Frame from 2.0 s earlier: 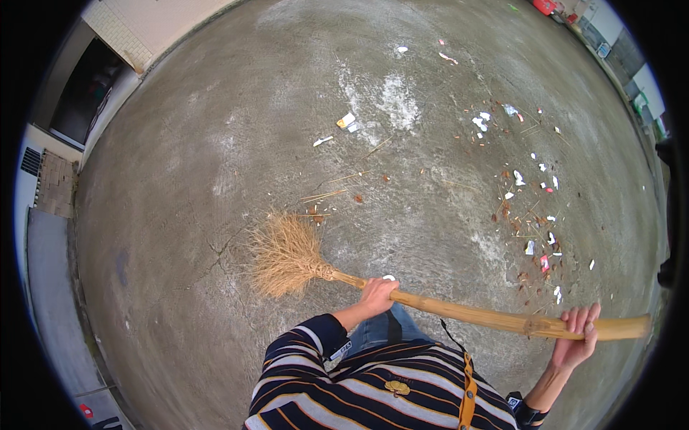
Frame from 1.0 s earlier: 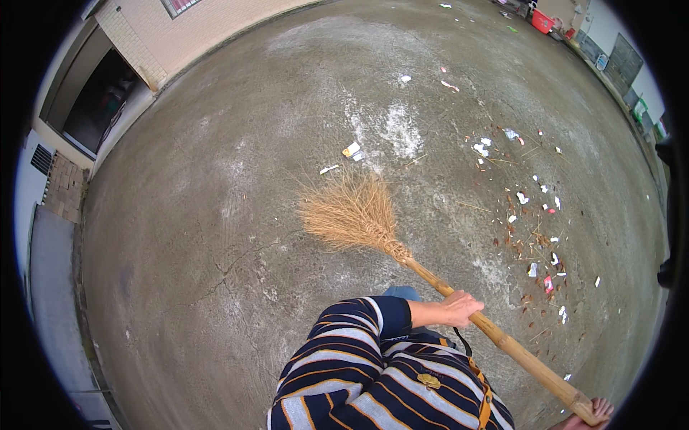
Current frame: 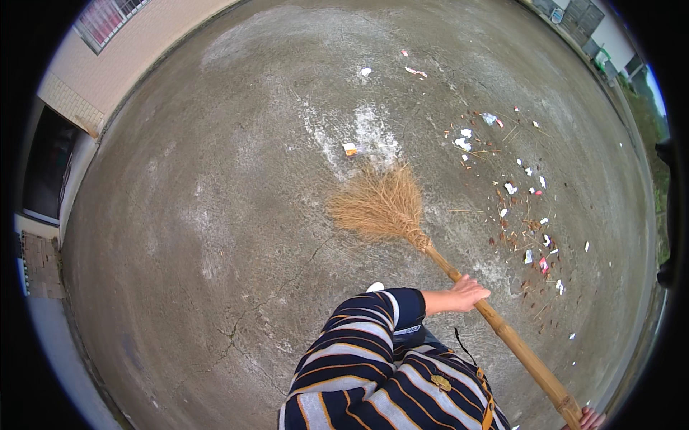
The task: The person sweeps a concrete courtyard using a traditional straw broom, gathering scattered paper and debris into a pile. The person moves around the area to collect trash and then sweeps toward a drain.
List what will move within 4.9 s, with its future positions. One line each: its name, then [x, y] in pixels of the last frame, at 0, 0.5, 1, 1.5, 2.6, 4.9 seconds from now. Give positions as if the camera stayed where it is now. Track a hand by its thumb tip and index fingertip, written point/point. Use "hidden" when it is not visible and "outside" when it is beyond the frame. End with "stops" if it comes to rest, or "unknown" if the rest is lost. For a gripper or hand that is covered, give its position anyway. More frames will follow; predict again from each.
straw broom with bamboo handle: [447, 267] [470, 296] [267, 311] [216, 293] [352, 184] [305, 66]
yellow and white carton: [350, 148] [437, 103] [431, 101] stops
left hand: [469, 302]/[478, 299] [480, 342]/[486, 341] [320, 312]/[320, 308] [243, 294]/[240, 291] [381, 240]/[390, 238] [338, 81]/[335, 77]

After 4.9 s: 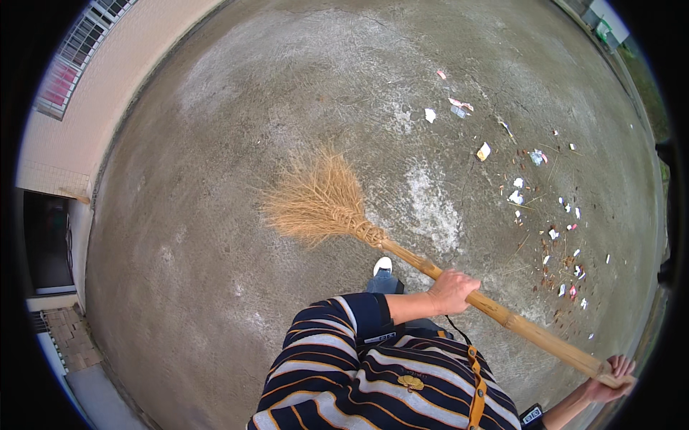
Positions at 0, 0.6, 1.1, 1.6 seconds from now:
straw broom with bamboo handle: [418, 262] [392, 317] [517, 333] [438, 313]
left hand: [470, 297]/[467, 292] [368, 307]/[373, 301] [501, 355]/[509, 356] [460, 339]/[464, 334]

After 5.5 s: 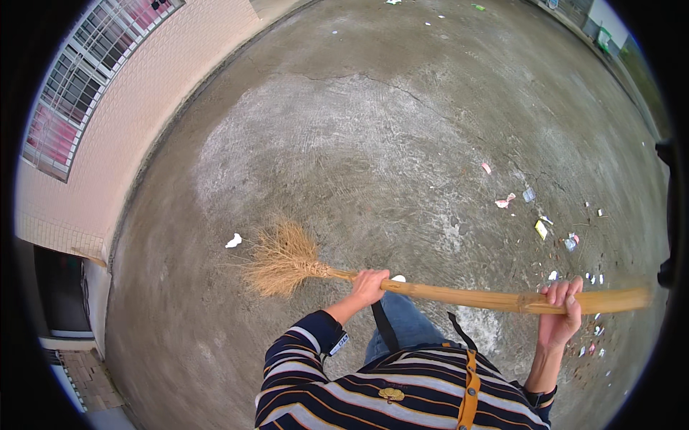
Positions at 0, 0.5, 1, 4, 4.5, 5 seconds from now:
straw broom with bamboo handle: [350, 276] [509, 312] [416, 295] [510, 179] [461, 99] [556, 155]
crumpled white paper: [234, 241] [490, 162] [522, 189] stops
pink and white wrapper: [505, 201] [503, 184] [506, 202] stops
left hand: [383, 285]/[383, 281] [511, 359]/[513, 355] [430, 345]/[435, 341] [514, 227]/[523, 225] [431, 129]/[437, 125] [565, 178]/[570, 177]

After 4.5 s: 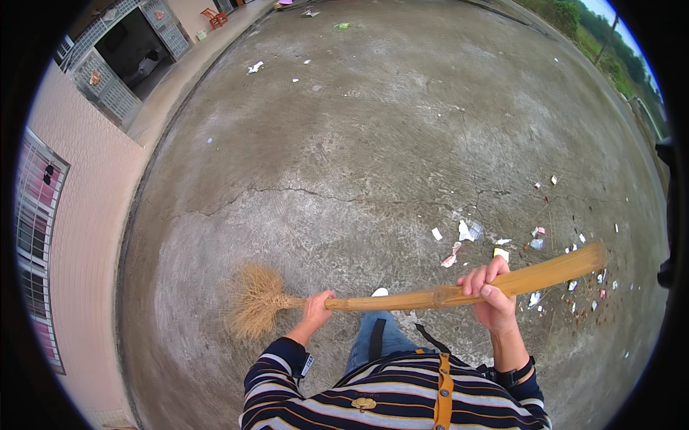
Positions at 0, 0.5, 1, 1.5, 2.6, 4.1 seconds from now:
straw broom with bamboo handle: [339, 304] [492, 247] [419, 193] [307, 154] [361, 91] [323, 67]
left hand: [330, 304]/[334, 298] [508, 283]/[515, 281] [450, 225]/[457, 221] [304, 190]/[306, 186] [392, 94]/[391, 91] [333, 80]/[335, 78]

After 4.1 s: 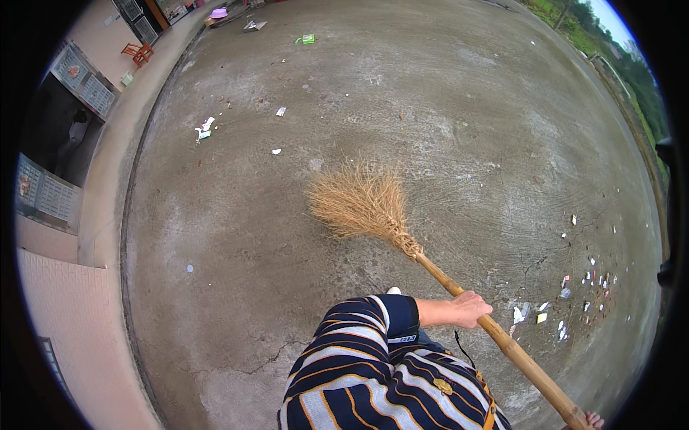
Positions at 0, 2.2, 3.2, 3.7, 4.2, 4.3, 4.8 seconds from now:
straw broom with bamboo handle: [444, 279] [234, 262] [323, 289] [301, 304] [198, 227] [192, 213] [279, 141]
left hand: [475, 318]/[478, 315] [267, 302]/[263, 296] [342, 331]/[346, 328] [334, 341]/[342, 344] [216, 239]/[217, 236] [209, 231]/[209, 227] [310, 194]/[317, 189]

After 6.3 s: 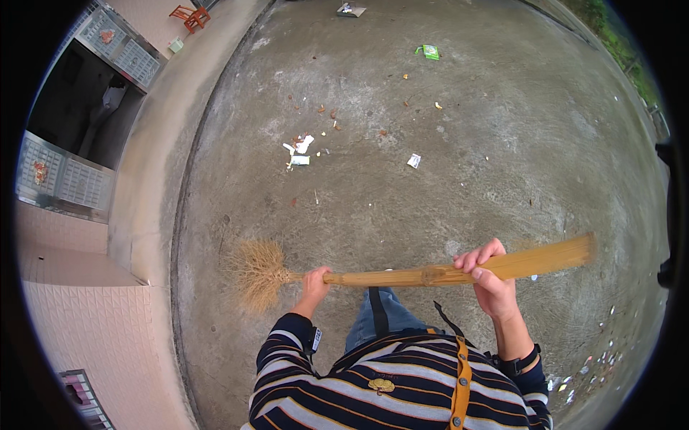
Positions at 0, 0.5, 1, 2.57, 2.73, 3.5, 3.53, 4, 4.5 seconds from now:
straw broom with bamboo handle: [338, 278] [483, 274] [470, 286] [467, 229] [442, 210] [292, 128] [293, 125] [395, 117] [416, 133]
small white and orange packet: [413, 160] [421, 147] [470, 148] stops
green and white carton: [300, 160] [300, 160] [300, 160] [417, 70] [430, 95] [430, 95] [430, 95] [394, 38] [466, 34]
long white tissue: [305, 144] [305, 144] [305, 144] [487, 118] [493, 163] stops
white paper scrap: [290, 149] [290, 149] [290, 149] [409, 52] [427, 80] stops
left hand: [329, 279]/[332, 274] [495, 316]/[502, 316] [479, 326]/[489, 329] [474, 276]/[478, 276] [449, 271]/[460, 276] [293, 164]/[297, 159] [293, 162]/[296, 157] [419, 168]/[424, 167] [421, 180]/[430, 184]

